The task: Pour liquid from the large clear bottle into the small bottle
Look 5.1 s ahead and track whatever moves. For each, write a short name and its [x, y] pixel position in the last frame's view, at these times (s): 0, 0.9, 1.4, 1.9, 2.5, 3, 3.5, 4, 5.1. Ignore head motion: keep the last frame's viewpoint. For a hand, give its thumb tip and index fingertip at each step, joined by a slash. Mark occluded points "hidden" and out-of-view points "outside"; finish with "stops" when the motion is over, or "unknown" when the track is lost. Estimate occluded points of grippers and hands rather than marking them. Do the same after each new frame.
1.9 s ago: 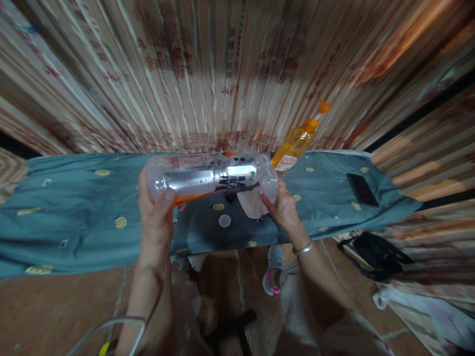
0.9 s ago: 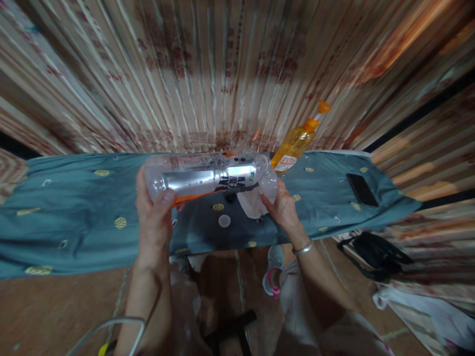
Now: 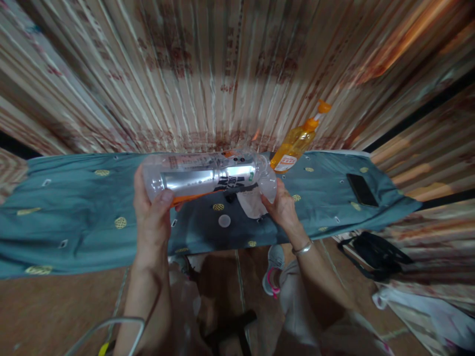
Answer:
large clear bottle with silver and orange label: [203, 176] [200, 175] [200, 176] [198, 175] [197, 175] [197, 175] [197, 176] [196, 176] [192, 176]
left hand: [175, 192]/[160, 161] [170, 192]/[156, 161] [170, 193]/[155, 159] [167, 191]/[153, 159] [166, 190]/[156, 160] [165, 191]/[155, 161] [164, 190]/[150, 156] [162, 189]/[152, 159] [158, 187]/[153, 159]

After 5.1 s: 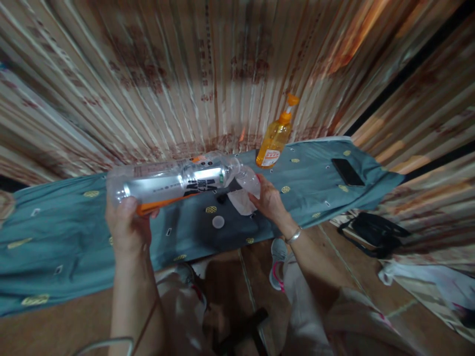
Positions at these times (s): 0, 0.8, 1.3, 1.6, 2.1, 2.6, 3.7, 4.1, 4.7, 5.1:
large clear bottle with silver and orange label: [172, 183] [174, 183] [176, 181] [177, 181] [179, 180] [179, 179] [179, 178] stops
left hand: [137, 197]/[131, 172] [135, 196]/[129, 172] [137, 195]/[133, 172] [139, 194]/[139, 176] [140, 194]/[137, 172] [140, 195]/[131, 169] [142, 196]/[134, 174] [142, 195]/[139, 175] [147, 193]/[143, 176] [149, 193]/[144, 176]

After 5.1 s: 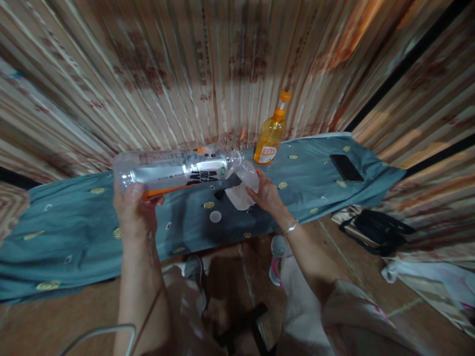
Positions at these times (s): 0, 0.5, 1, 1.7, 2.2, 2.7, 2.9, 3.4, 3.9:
left hand: [145, 185]/[141, 170] [144, 185]/[140, 172] [143, 185]/[139, 170] [143, 185]/[136, 169] stops

